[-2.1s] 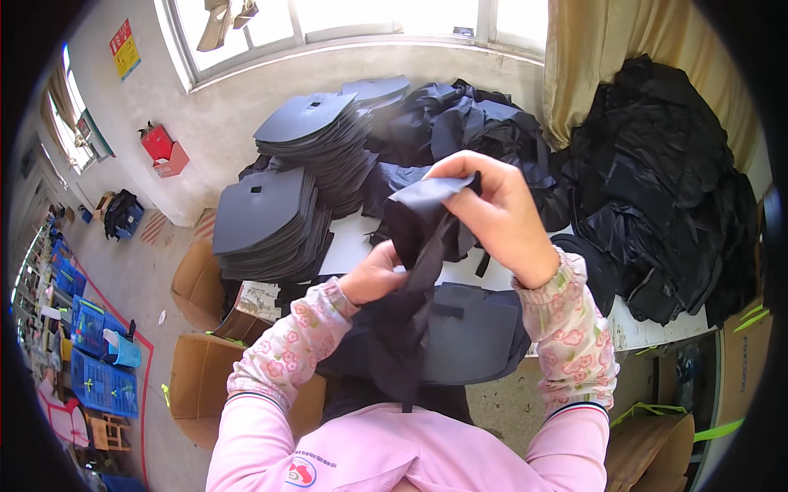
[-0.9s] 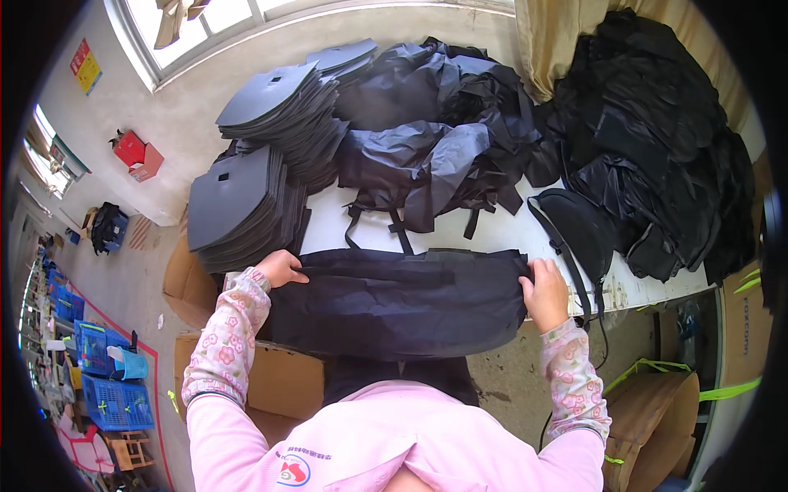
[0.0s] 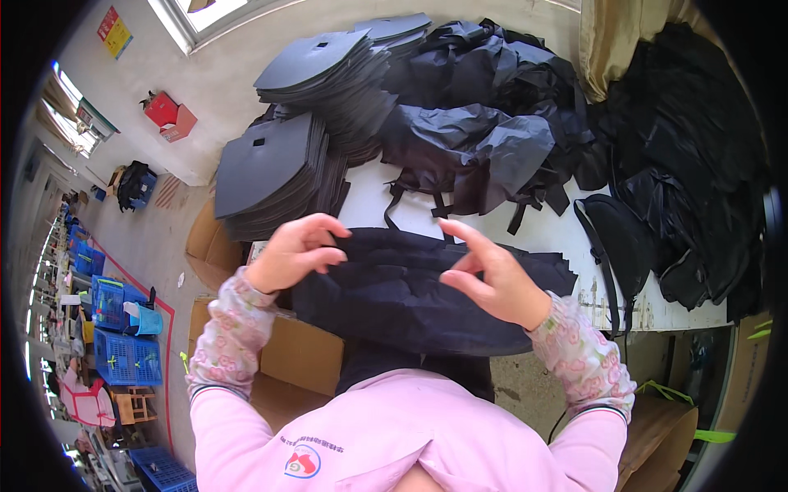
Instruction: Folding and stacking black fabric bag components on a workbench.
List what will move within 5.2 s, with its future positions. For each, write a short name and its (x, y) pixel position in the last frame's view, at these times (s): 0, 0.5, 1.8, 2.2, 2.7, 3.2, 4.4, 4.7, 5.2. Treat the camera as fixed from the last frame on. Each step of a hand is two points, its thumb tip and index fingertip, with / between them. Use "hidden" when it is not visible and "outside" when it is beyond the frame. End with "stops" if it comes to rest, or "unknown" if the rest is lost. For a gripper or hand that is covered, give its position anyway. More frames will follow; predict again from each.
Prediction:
black fabric piece with strap: (412, 295) (402, 289) (513, 330) (429, 294) (417, 301) (420, 302) (436, 298) stops
gray slotted foam panel: (262, 164) (275, 156) (448, 291) (501, 298) (501, 306) (504, 310) (523, 309) stops
black fabric piece with strap: (468, 145) (468, 145) (468, 145) (468, 145) (468, 145) (468, 145) (498, 173) (446, 156) (395, 151)
left hand: (342, 256)/(345, 239) (280, 200)/(271, 168) (419, 261)/(423, 253) (238, 213)/(238, 215) (474, 264)/(483, 247) (464, 284)/(490, 260) (445, 194)/(446, 150) (402, 145)/(403, 135) (338, 118)/(346, 104)
right hand: (449, 284)/(446, 230) (437, 269)/(431, 265) (449, 288)/(434, 278) (507, 269)/(500, 245) (498, 281)/(497, 238) (498, 286)/(496, 249) (433, 197)/(437, 190) (520, 188)/(538, 154) (464, 187)/(488, 126)

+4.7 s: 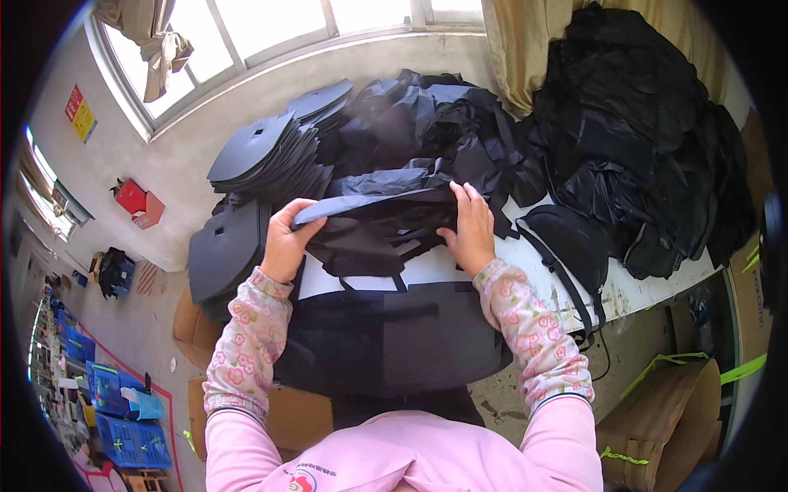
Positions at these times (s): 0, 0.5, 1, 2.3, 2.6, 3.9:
black fabric piece with strap: (376, 215) (327, 223) (280, 165) (382, 383) (387, 359) (387, 341)
left hand: (325, 219)/(325, 210) (268, 207)/(273, 193) (391, 252)/(380, 216) (252, 378)/(249, 374) (272, 356)/(261, 350) (288, 330)/(279, 323)
right hand: (446, 226)/(452, 191) (372, 246)/(380, 188) (288, 234)/(233, 211) (529, 356)/(524, 357) (512, 323)/(513, 320) (470, 373)/(434, 327)

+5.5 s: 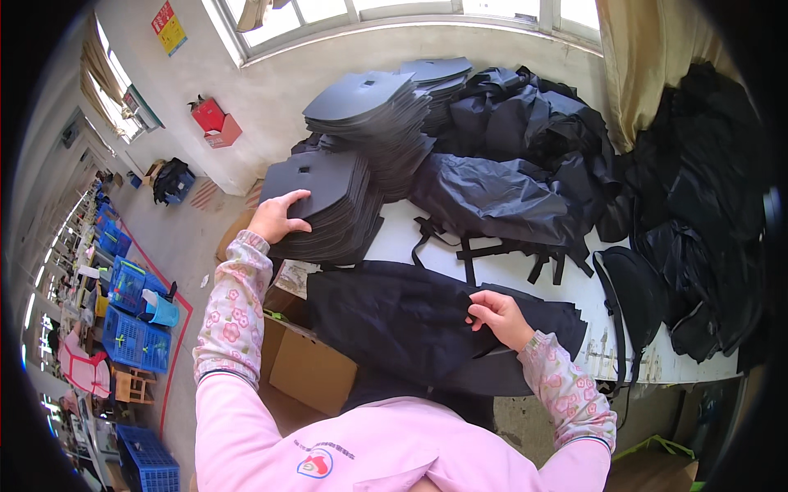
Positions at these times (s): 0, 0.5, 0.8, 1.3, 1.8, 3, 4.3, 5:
black fabric piece with strap: (406, 322) (430, 331) (444, 342) (386, 290) (381, 300) (413, 333) (429, 323) (418, 324)
gray slotted foam panel: (308, 183) (426, 230) (461, 294) (476, 318) (463, 338) (486, 346) (507, 345) (505, 349)
stack of layered black fabric pieces and panels: (437, 330) (437, 330) (437, 330) (437, 330) (437, 330) (437, 330) (459, 331) (450, 334)
left hand: (308, 229)/(308, 193) (385, 271)/(394, 254) (411, 324)/(436, 302) (424, 352)/(460, 333) (461, 319)/(466, 300) (475, 321)/(492, 302) (449, 391)/(496, 368) (389, 315)/(399, 260)
right hand: (472, 308)/(467, 305) (476, 301)/(473, 300) (482, 296)/(480, 294) (485, 302)/(483, 296) (478, 310)/(472, 303) (511, 332)/(514, 294) (581, 329)/(583, 327) (554, 353)/(567, 324)

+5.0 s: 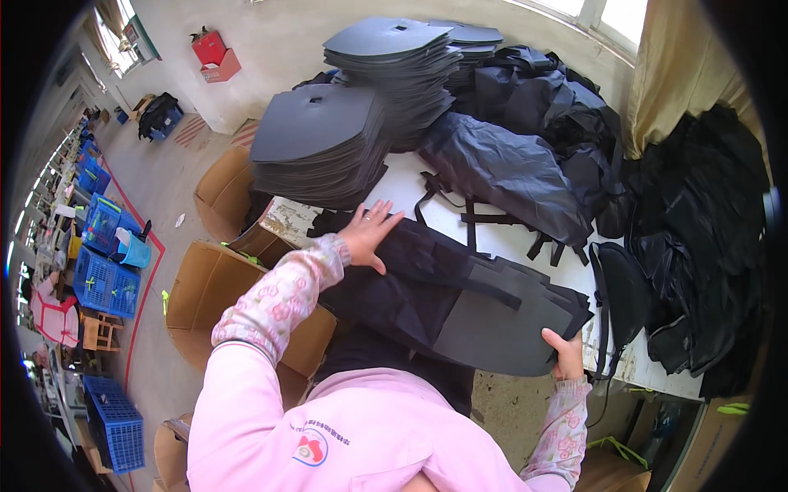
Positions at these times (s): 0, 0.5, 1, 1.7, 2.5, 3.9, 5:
black fabric piece with strap: (412, 283) (408, 295) (265, 328) hidden hidden hidden hidden
gray slotted foam panel: (499, 322) (501, 329) (323, 307) hidden hidden hidden hidden
stack of layered black fabric pieces and panels: (449, 298) (436, 310) (257, 310) (305, 353) (315, 333) hidden hidden
black fabric piece with strap: (505, 172) (505, 172) (505, 172) (505, 172) (503, 173) (488, 150) (547, 251)
left hand: (382, 269)/(401, 214) (375, 277)/(374, 261) (239, 344)/(239, 333) (317, 393)/(293, 379) (343, 277)/(351, 272) (471, 121)/(465, 64) (352, 251)/(377, 227)
right hand: (546, 334)/(559, 308) (551, 343)/(571, 316) (328, 301)/(335, 246) (321, 343)/(318, 312) (559, 221)/(576, 209) (654, 89)/(636, 31) (703, 246)/(699, 225)

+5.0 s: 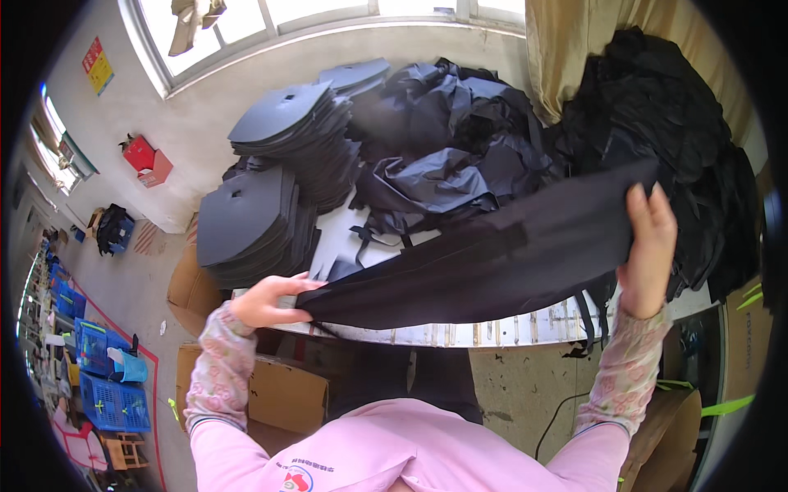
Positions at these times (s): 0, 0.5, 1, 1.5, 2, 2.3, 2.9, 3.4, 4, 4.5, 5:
black fabric piece with strap: (480, 261) (427, 321) (407, 369) (419, 309) (417, 315) (412, 313) (400, 316) (405, 314) (461, 334) (474, 330) (396, 313)
gray slotted foam panel: (239, 215) (239, 215) (239, 215) (239, 215) (239, 215) (239, 215) (242, 215) (256, 186) (419, 294) (428, 303) (471, 315)
left hand: (308, 323)/(321, 294) (331, 301)/(325, 290) (307, 348)/(305, 334) (342, 279)/(338, 270) (334, 274)/(337, 261) (310, 278)/(305, 278) (256, 248)/(241, 214) (238, 238)/(238, 216) (369, 348)/(396, 318) (417, 283)/(419, 276) (254, 253)/(250, 255)
right hand: (635, 189)/(624, 169) (532, 313)/(530, 315) (524, 334)/(521, 330) (495, 325)/(493, 298) (465, 347)/(461, 306) (471, 347)/(462, 306) (406, 280)/(401, 273) (408, 271)/(409, 266) (431, 271)/(427, 260) (431, 299)/(420, 294) (488, 295)/(484, 272)

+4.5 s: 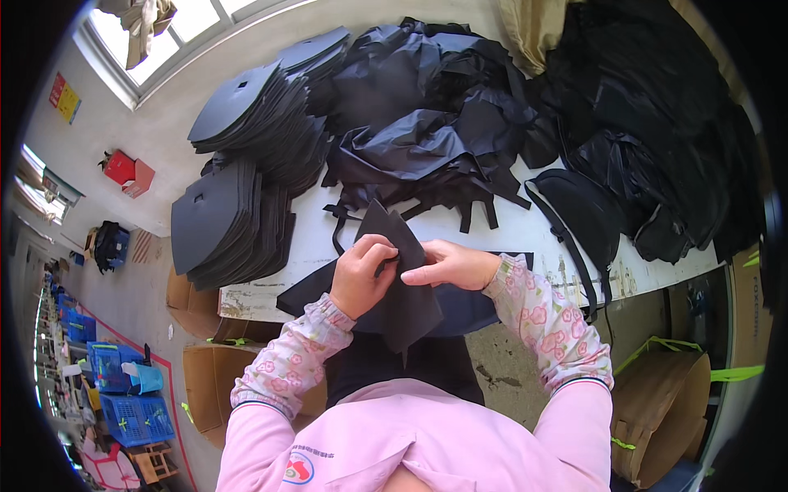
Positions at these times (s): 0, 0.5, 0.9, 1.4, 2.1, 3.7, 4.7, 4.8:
black fabric piece with strap: (458, 307) (381, 291) (381, 297) (386, 298) (384, 301) (373, 295) stops
gray slotted foam panel: (404, 283) (464, 286) (454, 289) (451, 290) (444, 297) (461, 280) stops
black fabric piece with strap: hidden hidden hidden hidden hidden (413, 111) (431, 184) (441, 178)
left hand: (392, 261)/(392, 255) (225, 251)/(222, 255) (435, 265)/(441, 249) (442, 271)/(456, 253) (450, 262)/(462, 243) (384, 170)/(358, 130) (378, 136)/(379, 145) (379, 150)/(410, 145)
right hand: (407, 279)/(397, 272) (477, 263)/(471, 239) (465, 277)/(459, 240) (466, 270)/(462, 238) (467, 269)/(462, 239) (433, 71)/(441, 65) (445, 156)/(441, 152) (459, 91)/(454, 90)

